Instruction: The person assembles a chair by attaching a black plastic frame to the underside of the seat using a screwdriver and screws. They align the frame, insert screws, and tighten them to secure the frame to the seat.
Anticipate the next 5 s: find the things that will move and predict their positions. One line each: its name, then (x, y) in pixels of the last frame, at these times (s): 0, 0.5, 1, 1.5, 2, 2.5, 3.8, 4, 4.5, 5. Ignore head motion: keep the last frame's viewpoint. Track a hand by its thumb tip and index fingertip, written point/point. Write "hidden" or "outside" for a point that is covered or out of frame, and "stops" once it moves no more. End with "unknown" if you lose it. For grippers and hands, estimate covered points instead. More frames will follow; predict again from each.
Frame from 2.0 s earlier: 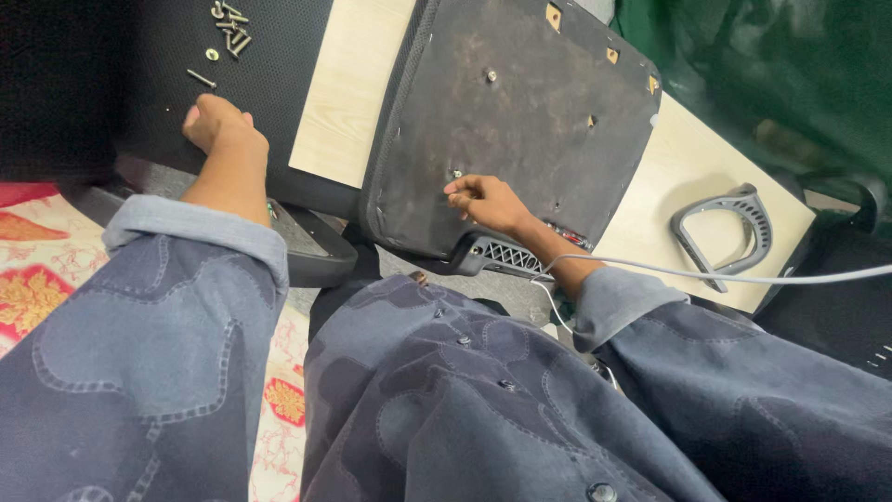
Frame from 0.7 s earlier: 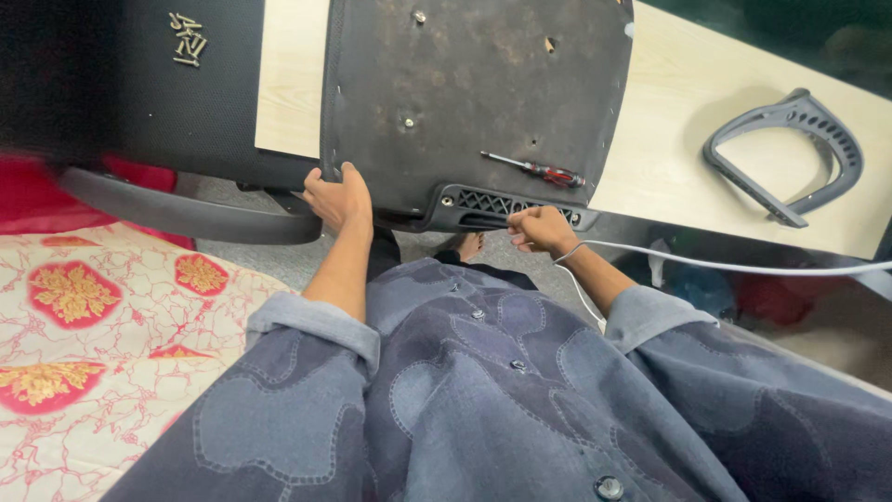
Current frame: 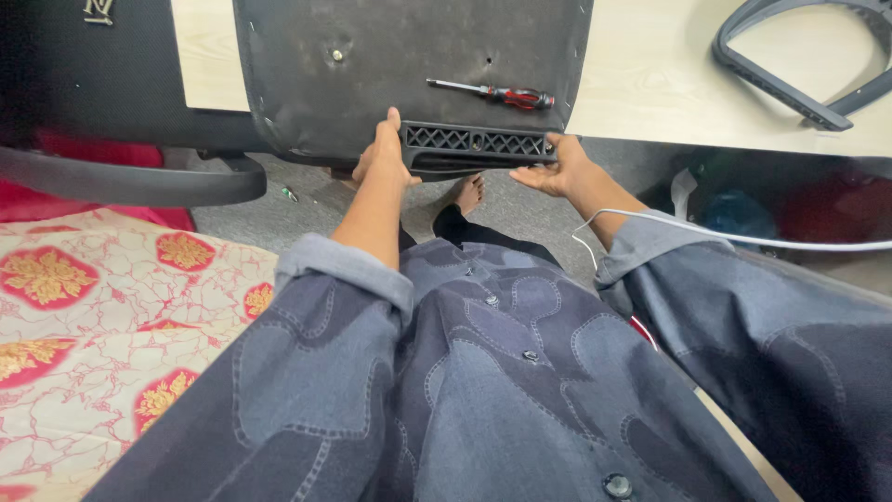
black plastic armrest frame: (475, 144) (465, 142) (452, 162) (459, 170) (467, 181) (454, 173) (433, 161) (427, 171) (454, 166) (468, 147)
silver screw: (548, 145) (537, 143) (521, 146) (539, 174) (538, 183) (533, 160) (511, 134) (496, 133) (460, 133) (311, 106)
left hand: (390, 108)/(379, 164) (391, 107)/(360, 162) (377, 148)/(376, 172) (401, 144)/(344, 191) (395, 158)/(360, 202) (385, 153)/(387, 170) (511, 143)/(511, 124) (503, 146)/(505, 138) (458, 132)/(451, 127) (308, 112)/(316, 117)
right hand: (551, 136)/(533, 163) (532, 123)/(526, 149) (515, 133)/(515, 159) (538, 155)/(515, 162) (558, 166)/(526, 182) (535, 163)/(519, 166) (520, 125)/(507, 137) (518, 135)/(501, 144) (509, 146)/(494, 157) (558, 134)/(536, 143)

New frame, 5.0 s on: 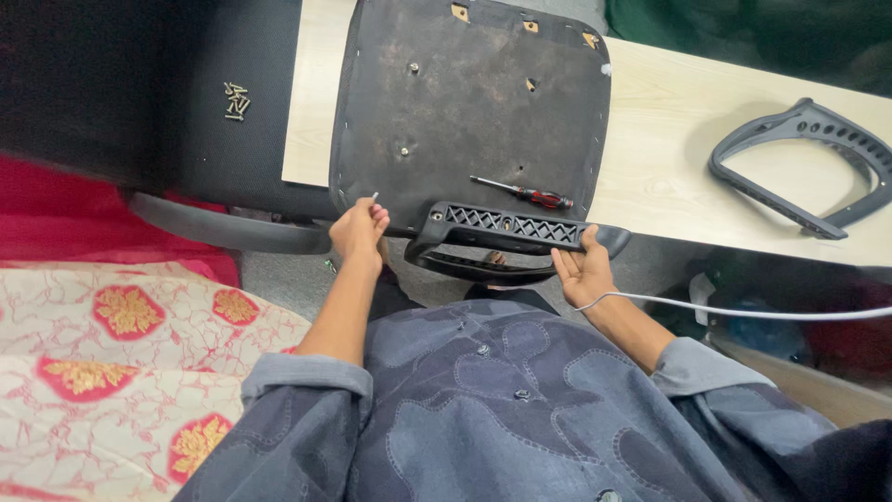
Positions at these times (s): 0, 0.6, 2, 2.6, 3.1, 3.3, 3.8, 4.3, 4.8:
black plastic armrest frame: (507, 234) (563, 253) (551, 252) (524, 244) (550, 226) (557, 223) (599, 216) (635, 152) (595, 91)
silver screw: (375, 197) (310, 150) hidden hidden hidden hidden hidden hidden hidden
left hand: (370, 199)/(375, 203) (306, 153)/(309, 156) (395, 149)/(381, 141) (500, 273)/(501, 226) (516, 246)/(520, 226) (528, 252)/(546, 223) (577, 279)/(584, 263) (566, 225)/(546, 191) (571, 169)/(546, 155)
right hand: (593, 227)/(572, 232) (655, 259)/(634, 257) (609, 239)/(603, 242) (552, 221)/(552, 232) (607, 196)/(586, 206) (688, 208)/(619, 216) (727, 286)/(690, 263) (755, 242)/(714, 225) (736, 135)/(705, 133)

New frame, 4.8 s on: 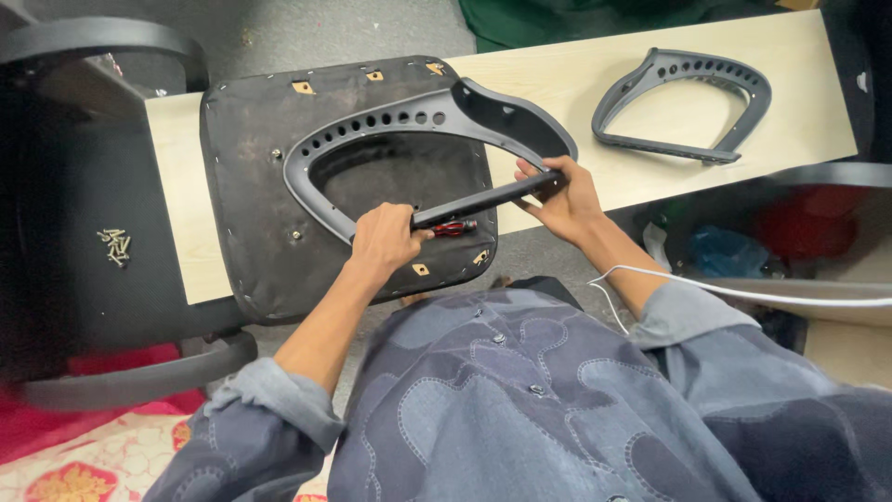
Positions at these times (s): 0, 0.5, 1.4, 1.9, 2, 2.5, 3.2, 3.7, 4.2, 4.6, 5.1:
black plastic armrest frame: (429, 160) (378, 156) (337, 176) (337, 176) (337, 176) (337, 176) (343, 160) (356, 164) (349, 167) (352, 168) (361, 165)
red and black screwdriver: (446, 229) (446, 229) (379, 252) (429, 249) (445, 241) (350, 209) (303, 229) (288, 242) (291, 243) (291, 242) (284, 245)
left hand: (432, 235)/(407, 230) (407, 232)/(399, 221) (426, 269)/(426, 258) (461, 255)/(465, 242) (452, 239)/(457, 228) (429, 244)/(443, 232) (312, 241)/(302, 250) (330, 246)/(337, 251) (323, 244)/(332, 252) (326, 244)/(335, 252) (330, 240)/(335, 248)
right hand: (550, 162)/(532, 164) (477, 221)/(469, 213) (495, 226)/(485, 221) (468, 212)/(466, 217) (450, 201)/(452, 222) (401, 209)/(401, 227) (352, 225)/(357, 227) (338, 234)/(349, 239) (336, 236)/(345, 229) (341, 235)/(349, 239) (340, 248)/(343, 238)

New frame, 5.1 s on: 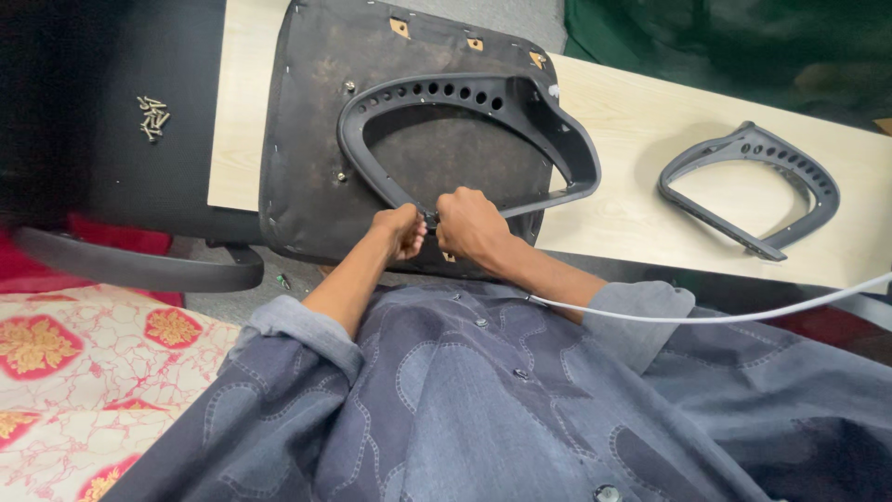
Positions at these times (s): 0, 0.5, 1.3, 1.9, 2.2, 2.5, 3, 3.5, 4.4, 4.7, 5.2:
red and black screwdriver: (435, 219) (436, 212) (434, 211) (445, 214) (431, 216) (435, 219) (440, 212) (432, 212) (447, 205) (441, 214) (442, 210)
left hand: (420, 214)/(423, 224) (437, 213)/(445, 219) (440, 206)/(436, 229) (443, 213)/(445, 223) (444, 199)/(439, 230) (443, 224)/(440, 232) (441, 215)/(445, 224) (440, 213)/(435, 224) (437, 205)/(432, 219) stops
right hand: (448, 231)/(453, 221) (438, 233)/(439, 221) (432, 230)/(440, 219) (442, 224)/(453, 227) (436, 229)/(440, 206) (432, 241)/(435, 227) (441, 228)/(451, 219) (450, 228)/(442, 213) (440, 214)/(466, 211) (437, 230)/(455, 220) (435, 218)/(460, 215)

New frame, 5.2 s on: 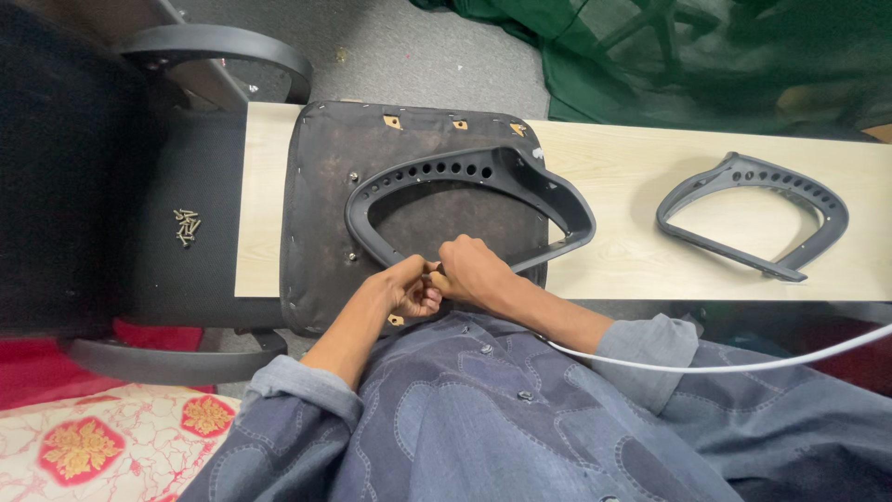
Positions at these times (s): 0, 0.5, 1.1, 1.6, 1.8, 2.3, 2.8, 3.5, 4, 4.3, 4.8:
right hand: (432, 276)/(456, 270) (451, 284)/(446, 276) (442, 276)/(458, 266) (456, 284)/(446, 274) (446, 288)/(434, 276) (442, 280)/(445, 267) (430, 282)/(452, 269) (439, 285)/(442, 273) (437, 279)/(452, 270) (440, 283)/(451, 274) (436, 281)/(436, 265)

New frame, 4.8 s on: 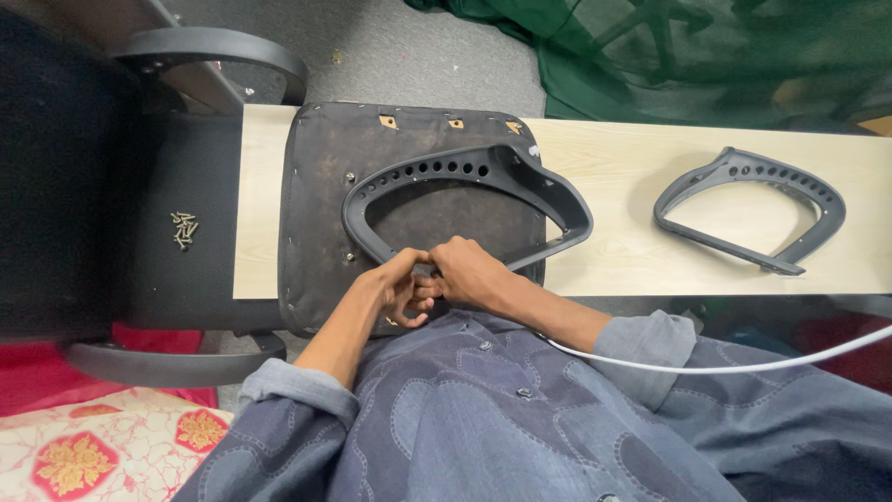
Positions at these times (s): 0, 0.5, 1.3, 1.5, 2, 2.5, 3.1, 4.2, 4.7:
red and black screwdriver: (431, 266) (436, 263) (431, 271) (438, 263) (429, 268) (426, 257) (430, 246) (437, 255) (435, 254)
left hand: (437, 265)/(435, 285) (434, 264)/(441, 282) (436, 270)/(435, 283) (435, 261)/(424, 279) (419, 271)/(423, 262) (424, 277)/(425, 253) (433, 266)/(428, 242) (436, 271)/(438, 243) (440, 278)/(431, 250)
right hand: (435, 281)/(434, 266) (429, 279)/(449, 268) (438, 286)/(428, 270) (424, 278)/(450, 269) (447, 276)/(432, 275) (422, 275)/(420, 255) (429, 264)/(414, 240) (438, 264)/(421, 247) (428, 265)/(430, 246)

